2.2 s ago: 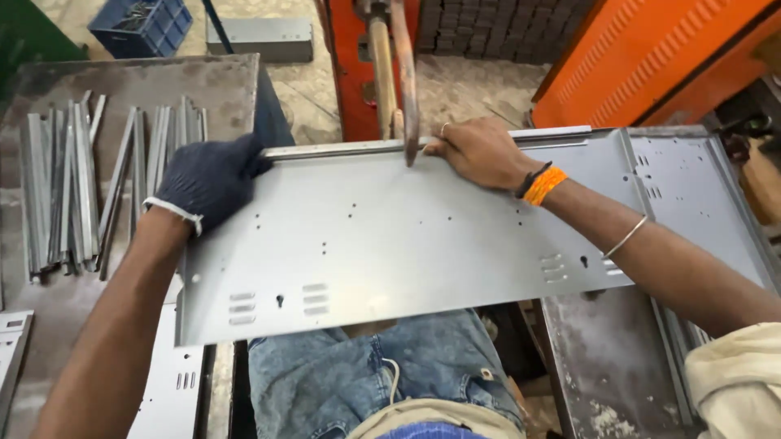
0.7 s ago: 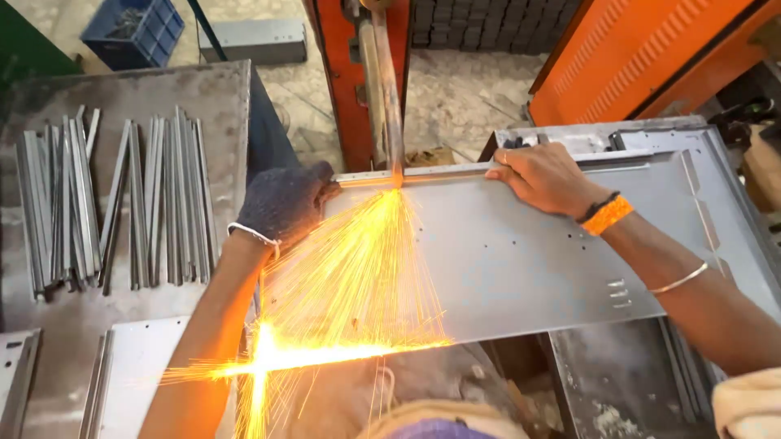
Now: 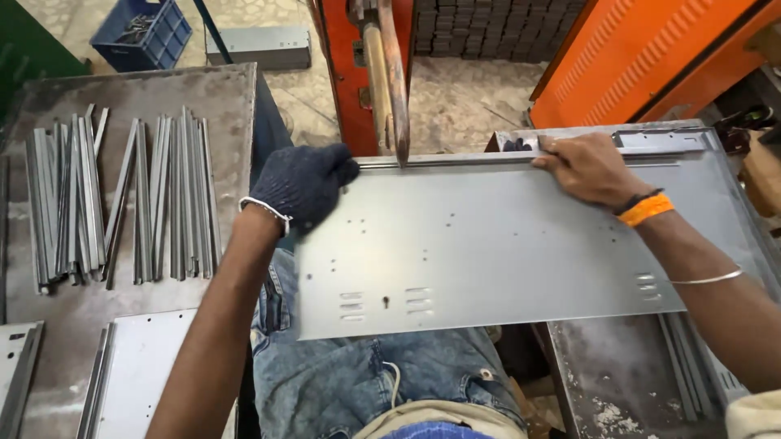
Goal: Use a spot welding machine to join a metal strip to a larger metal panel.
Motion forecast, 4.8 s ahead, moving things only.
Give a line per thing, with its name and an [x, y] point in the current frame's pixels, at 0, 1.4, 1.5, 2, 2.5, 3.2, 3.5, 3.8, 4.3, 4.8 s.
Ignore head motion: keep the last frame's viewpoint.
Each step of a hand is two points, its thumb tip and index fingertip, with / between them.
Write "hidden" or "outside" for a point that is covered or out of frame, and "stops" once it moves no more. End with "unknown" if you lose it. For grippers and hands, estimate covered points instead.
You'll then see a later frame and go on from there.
grey vented metal panel: [506, 244] [416, 227] [406, 226] [362, 224] [319, 239] [328, 252] [323, 254] [260, 256] [236, 282] [273, 289]
long straight metal bar: [512, 156] [430, 138] [426, 139] [371, 142] [335, 150] [329, 160] [321, 161] [267, 169] [247, 186] [280, 204]
thin metal channel strip: [512, 165] [429, 146] [426, 145] [370, 148] [334, 157] [328, 167] [321, 168] [267, 176] [247, 193] [279, 210]
left hand: [351, 166]/[345, 165] [241, 148]/[243, 146] [242, 137]/[245, 133] [361, 155]/[339, 150] [327, 159]/[297, 167] [338, 172]/[293, 188] [332, 172]/[291, 183] [267, 179]/[234, 187] [245, 202]/[210, 206] [273, 220]/[241, 215]
right hand: [537, 160]/[549, 156] [485, 147]/[507, 148] [482, 146]/[501, 150] [444, 149]/[462, 144] [453, 146]/[469, 139] [473, 149]/[475, 147] [465, 150]/[473, 156] [444, 145]/[439, 136] [457, 160]/[455, 164] [463, 172]/[454, 157]

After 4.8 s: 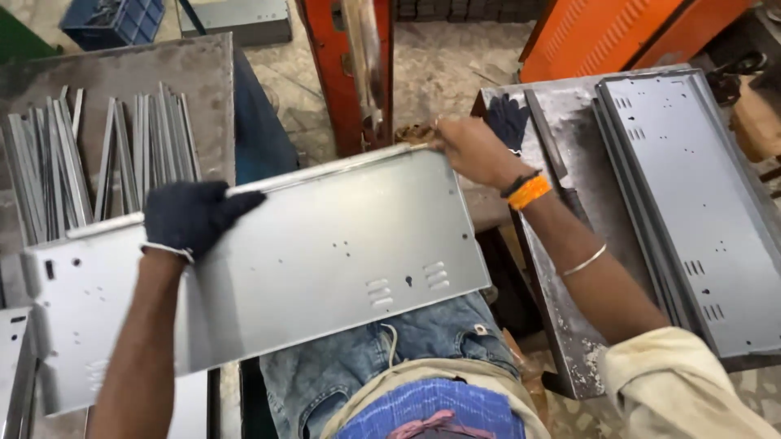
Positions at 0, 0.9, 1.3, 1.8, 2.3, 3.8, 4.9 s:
grey vented metal panel: [262, 271] [320, 283] [283, 302] [137, 421] [150, 376] stops
grey vented metal panel: [693, 213] [693, 213] [693, 213] [693, 213] hidden [736, 195] [447, 225]
long straight metal bar: [262, 185] [344, 214] [444, 204] [366, 236] [320, 245] [694, 211] [462, 287]
thin metal channel strip: [262, 191] [344, 221] [272, 234] [62, 418] [80, 403] stops
left hand: [257, 202]/[225, 199] [330, 232]/[304, 225] [279, 243]/[261, 241] [68, 401]/[60, 414] [100, 382]/[95, 371] [534, 205]/[542, 211] [440, 243]/[472, 237]
right hand: [447, 143]/[437, 128] [371, 222]/[378, 194] [478, 217]/[487, 207] [405, 248]/[408, 243] [359, 253]/[366, 243] [673, 200]/[675, 195] [451, 285]/[443, 278]

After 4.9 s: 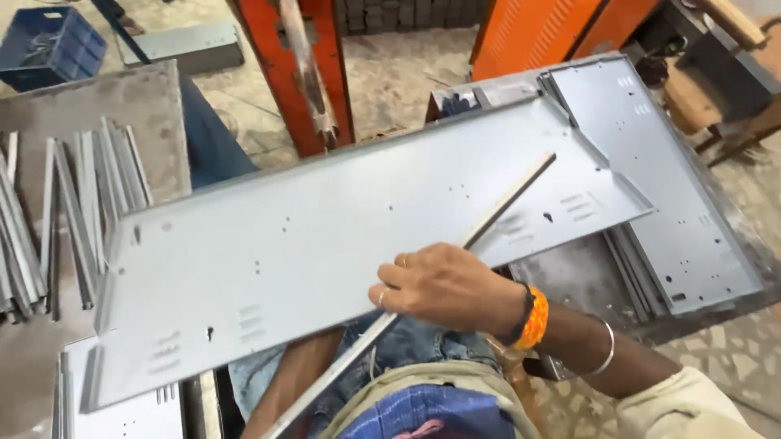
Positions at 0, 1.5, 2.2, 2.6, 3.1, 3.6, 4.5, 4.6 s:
grey vented metal panel: [360, 244] [227, 163] [229, 154] [226, 150] [263, 151] [303, 172] [283, 162] [284, 162]
long straight metal bar: [409, 299] [320, 80] [322, 80] [321, 79] [316, 79] [311, 88] [303, 86] [303, 86]
thin metal channel strip: hidden hidden [121, 214] [168, 252] [19, 173] [120, 147] [314, 95] [315, 95]
left hand: [392, 253]/[425, 242] [299, 238]/[296, 220] [158, 265]/[149, 272] [178, 259]/[173, 266] [49, 346]/[47, 330] unknown
right hand: [398, 298]/[389, 292] [325, 83]/[339, 63] [335, 80]/[341, 79] [332, 80]/[337, 79] [329, 78]/[332, 74] [326, 76]/[333, 77] [340, 81]/[343, 78] [343, 83]/[352, 83]

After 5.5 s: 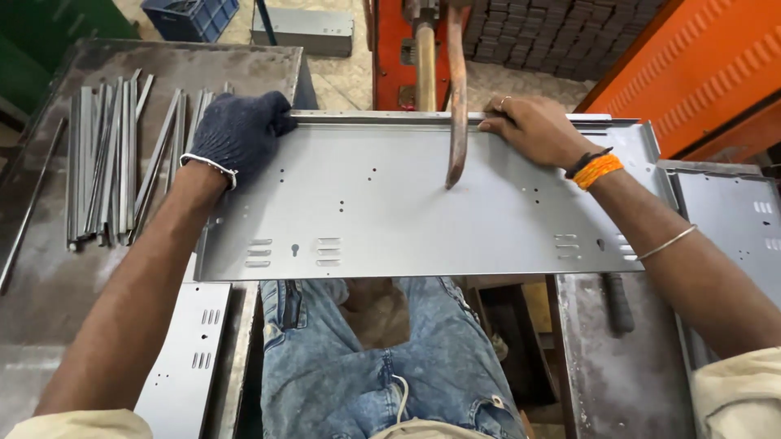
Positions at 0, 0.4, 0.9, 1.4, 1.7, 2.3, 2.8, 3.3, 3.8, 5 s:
grey vented metal panel: [433, 198] [438, 243] [446, 261] [519, 271] [529, 283] [603, 280] [589, 286] [411, 248] [356, 262] [274, 263]
long straight metal bar: [445, 117] [455, 149] [465, 171] [526, 178] [535, 190] [604, 184] [595, 193] [432, 157] [368, 167] [312, 168]
thin metal channel strip: [445, 126] [455, 155] [466, 180] [527, 186] [537, 198] [606, 193] [598, 203] [434, 164] [370, 177] [314, 179]
left hand: [283, 123]/[282, 111] [282, 156]/[286, 143] [287, 178]/[292, 161] [351, 172]/[356, 161] [369, 181]/[364, 176] [421, 148]/[424, 155] [420, 164]/[416, 168] [258, 161]/[248, 158] [408, 176]/[394, 166] [313, 181]/[297, 178]
right hand: [480, 123]/[488, 116] [490, 153]/[511, 156] [498, 184]/[523, 190] [533, 183]/[546, 181] [540, 193]/[558, 190] [606, 190]/[629, 189] [595, 198]/[615, 190] [512, 162]/[523, 158] [466, 174]/[484, 177] [503, 181]/[495, 178]

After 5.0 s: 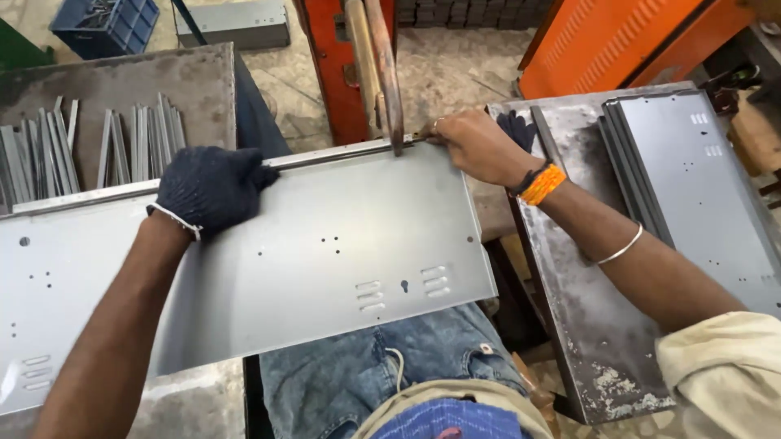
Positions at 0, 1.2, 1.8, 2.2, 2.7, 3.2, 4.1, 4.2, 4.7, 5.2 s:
grey vented metal panel: [238, 262] [345, 321] [239, 386] outside [160, 380] stops
grey vented metal panel: [705, 195] [705, 195] [705, 195] [705, 195] [705, 195] [737, 191] [674, 119] [691, 121] [666, 235] [441, 156]
long straight metal bar: [262, 165] [367, 238] [441, 225] [337, 248] [457, 244] [679, 219] outside outside [779, 75] [529, 86]
thin metal channel strip: [262, 172] [373, 251] [153, 365] outside [109, 380] stops
left hand: [266, 177]/[250, 177] [372, 260]/[353, 244] [195, 309]/[194, 308] [80, 428]/[65, 423] [419, 228]/[432, 230] [520, 222]/[526, 226] [552, 166]/[543, 155] [531, 164]/[522, 148] [393, 248]/[405, 225] [396, 198]/[402, 174]
right hand: [454, 142]/[446, 140] [423, 234]/[421, 204] [488, 235]/[495, 229] [402, 245]/[411, 240] [472, 261]/[485, 251] [652, 203]/[666, 201] [768, 121]/[754, 154] outside/[765, 131] outside/[763, 143] [493, 100]/[497, 87]

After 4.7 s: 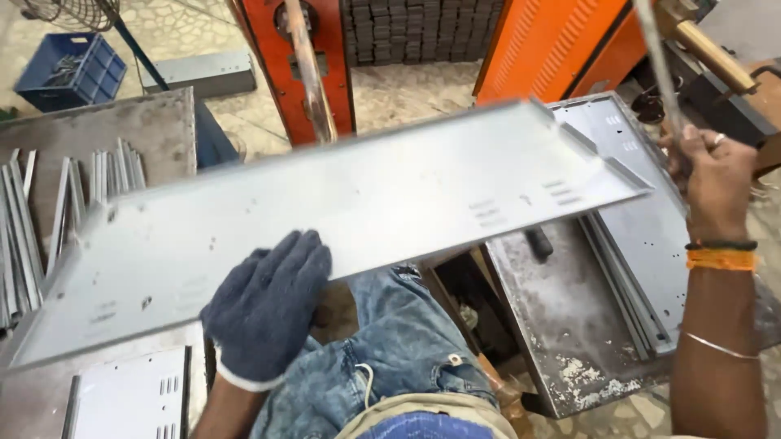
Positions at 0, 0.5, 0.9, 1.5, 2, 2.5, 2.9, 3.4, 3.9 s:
grey vented metal panel: [336, 219] [275, 171] [257, 174] [302, 159] [301, 167] [304, 171] [315, 173] [314, 177] [300, 168]
long straight metal bar: [665, 85] [446, 107] [332, 110] [348, 95] [342, 98] [350, 98] [339, 102] [346, 99] [328, 104]
thin metal channel strip: hidden hidden hidden [137, 261] [158, 256] [122, 227] [145, 207] [337, 107] [331, 111]
left hand: [310, 267]/[319, 243] [327, 219]/[330, 195] [318, 236]/[325, 208] [151, 291]/[141, 295] [176, 321]/[173, 326] [115, 318]/[122, 314] outside [200, 154]/[193, 156] [150, 148]/[154, 139]
right hand: [685, 128]/[664, 146] [416, 120]/[419, 108] [341, 118]/[345, 99] [359, 97]/[357, 90] [354, 99]/[348, 91] [351, 99]/[347, 91] [349, 98]/[350, 94] [347, 102]/[351, 101] [350, 106]/[352, 99]

